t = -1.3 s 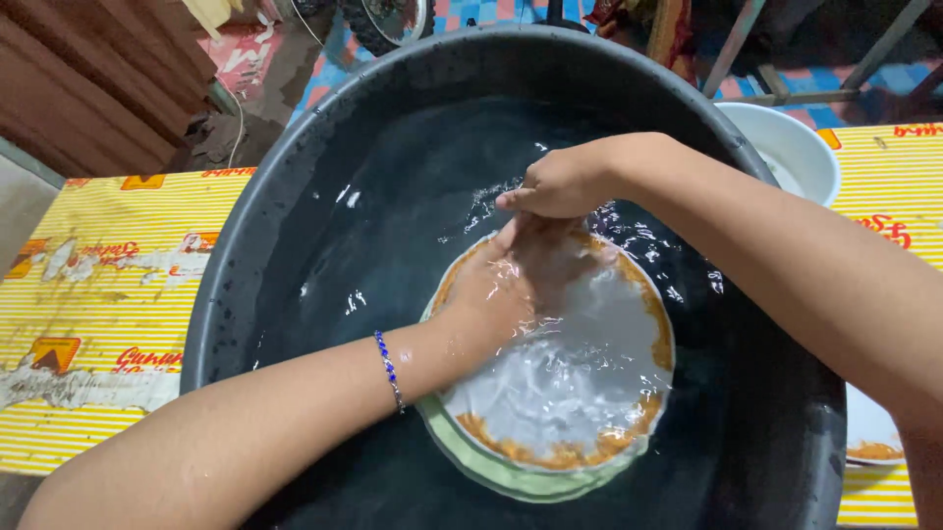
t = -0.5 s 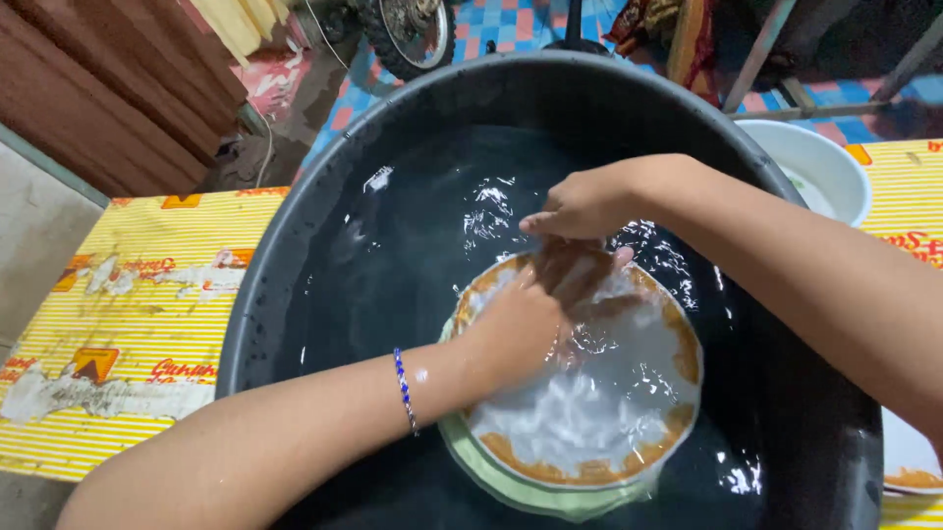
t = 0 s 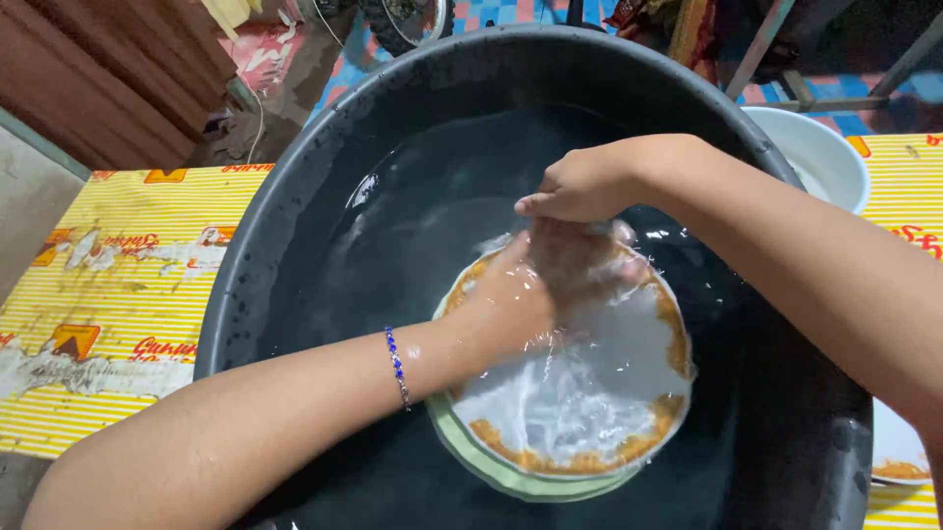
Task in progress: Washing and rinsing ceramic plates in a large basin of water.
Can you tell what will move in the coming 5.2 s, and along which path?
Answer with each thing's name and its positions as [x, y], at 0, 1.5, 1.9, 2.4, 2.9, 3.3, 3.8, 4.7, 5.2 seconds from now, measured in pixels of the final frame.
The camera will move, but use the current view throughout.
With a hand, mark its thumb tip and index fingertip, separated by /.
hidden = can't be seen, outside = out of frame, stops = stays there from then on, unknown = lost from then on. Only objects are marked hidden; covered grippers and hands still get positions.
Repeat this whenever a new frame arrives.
white ceramic plate with orange rim: [567, 353] [567, 353] [567, 353] [567, 353] [567, 353] [567, 353] [568, 363] [506, 244] [521, 288]
left hand: [587, 355]/[631, 286] [592, 349]/[614, 288] [599, 400]/[657, 349] [622, 430]/[670, 391] [535, 328]/[549, 282] [626, 498]/[624, 373] [613, 471]/[618, 431] [491, 112]/[494, 164] [481, 174]/[474, 202]
right hand: [518, 208]/[564, 230] [517, 215]/[567, 244] [521, 214]/[571, 244] [517, 212]/[571, 249] [529, 214]/[587, 241] [539, 220]/[592, 242] [558, 202]/[567, 198] [569, 147]/[571, 162] [546, 117]/[605, 176]

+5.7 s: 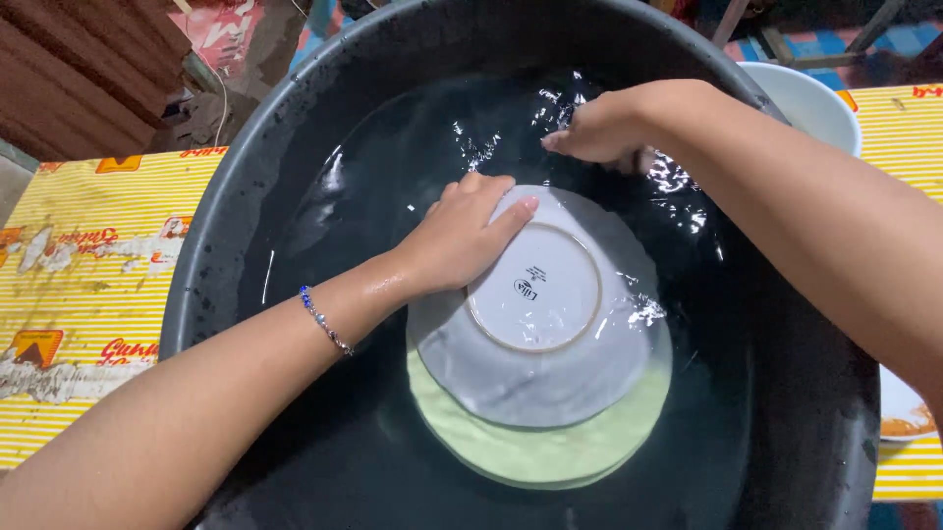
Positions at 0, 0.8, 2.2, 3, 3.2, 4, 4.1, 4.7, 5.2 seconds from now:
white ceramic plate with orange rim: [532, 299] [535, 304] [533, 311] [547, 249] [597, 224] [560, 320] [547, 305] [537, 291] [523, 305]
left hand: [528, 204]/[511, 191] [534, 216]/[514, 218] [523, 197]/[489, 222] [548, 100]/[477, 149] [642, 227]/[502, 186] [600, 387]/[592, 291] [582, 358]/[565, 267] [533, 294]/[510, 215] [476, 255]/[455, 218]
right hand: [535, 131]/[582, 158] [520, 149]/[570, 185] [548, 138]/[578, 172] [558, 146]/[541, 158] [529, 152]/[561, 187] [549, 229]/[547, 219] [548, 224]/[543, 212] [560, 214]/[565, 213] [566, 228]/[586, 232]

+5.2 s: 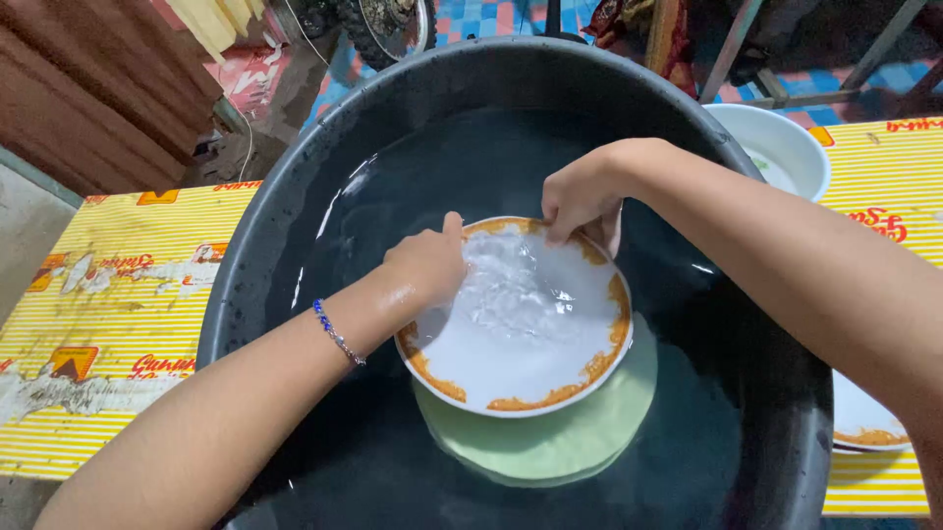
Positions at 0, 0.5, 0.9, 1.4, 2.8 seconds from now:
white ceramic plate with orange rim: [514, 315] [517, 295] [505, 280] [518, 245] [484, 153]
left hand: [468, 266]/[449, 233] [463, 241]/[447, 211] [452, 236]/[442, 202] [466, 265]/[482, 250] [427, 95]/outside
right hand: [550, 241]/[570, 245] [538, 217]/[560, 230] [493, 197]/[524, 201] [537, 225]/[549, 227] [509, 65]/[551, 52]

